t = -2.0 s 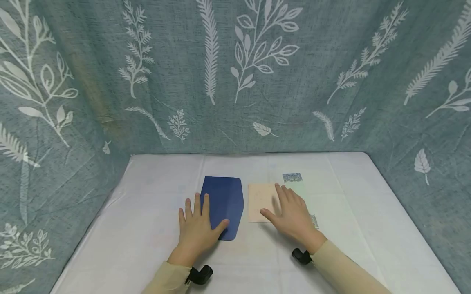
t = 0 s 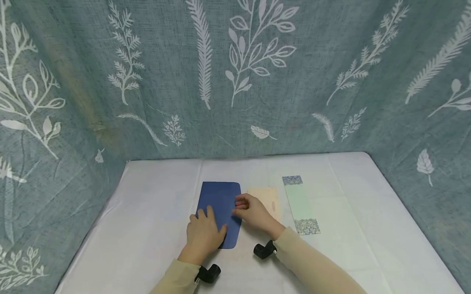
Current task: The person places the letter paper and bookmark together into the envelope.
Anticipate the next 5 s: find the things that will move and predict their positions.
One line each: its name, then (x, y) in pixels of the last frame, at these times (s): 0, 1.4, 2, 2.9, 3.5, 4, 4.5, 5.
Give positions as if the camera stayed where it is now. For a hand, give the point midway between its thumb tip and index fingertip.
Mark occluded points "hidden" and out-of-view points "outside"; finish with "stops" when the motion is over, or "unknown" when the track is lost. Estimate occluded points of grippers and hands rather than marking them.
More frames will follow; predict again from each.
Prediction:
right hand: (225, 202) (224, 206) (219, 209) (217, 204) (217, 205) (220, 204) (255, 192) (262, 190)

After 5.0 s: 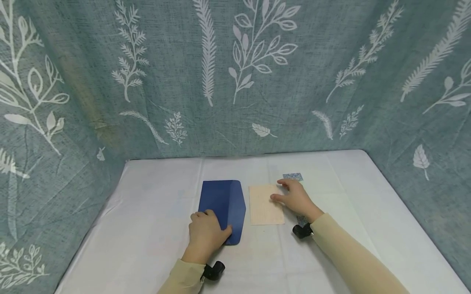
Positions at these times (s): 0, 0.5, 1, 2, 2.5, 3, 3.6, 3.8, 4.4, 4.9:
cream folded letter paper: (266, 204) (266, 204) (266, 205) (265, 205) (267, 205) (263, 202) (250, 208) (248, 206) (243, 211) (243, 210)
right hand: (263, 188) (261, 190) (262, 191) (264, 188) (270, 186) (268, 183) (254, 188) (252, 193) (241, 198) (239, 199)

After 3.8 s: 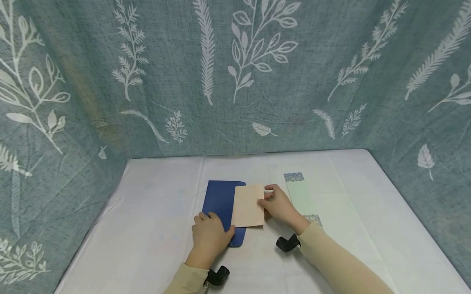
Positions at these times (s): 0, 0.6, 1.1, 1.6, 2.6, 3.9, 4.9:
right hand: (252, 192) (240, 198) (239, 198) (235, 202) (231, 197) (271, 188) (293, 192)

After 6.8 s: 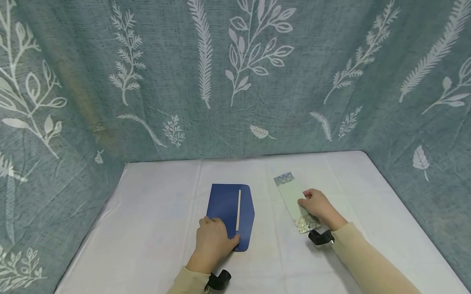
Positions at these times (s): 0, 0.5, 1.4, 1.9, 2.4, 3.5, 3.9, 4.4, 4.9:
pale green bookmark with patterned ends: (295, 201) (294, 195) (268, 194) (259, 197) (253, 202) (246, 216) (245, 218) (243, 219) (237, 218)
right hand: (290, 196) (290, 190) (266, 193) (256, 196) (251, 201) (246, 199) (247, 198) (242, 198) (233, 199)

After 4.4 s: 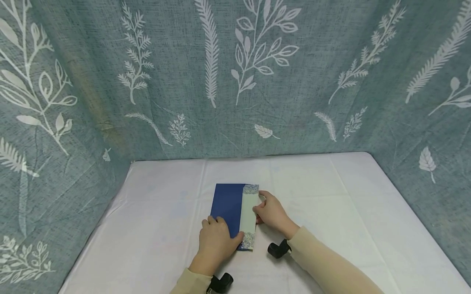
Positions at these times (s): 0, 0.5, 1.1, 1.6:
right hand: (246, 197) (237, 198) stops

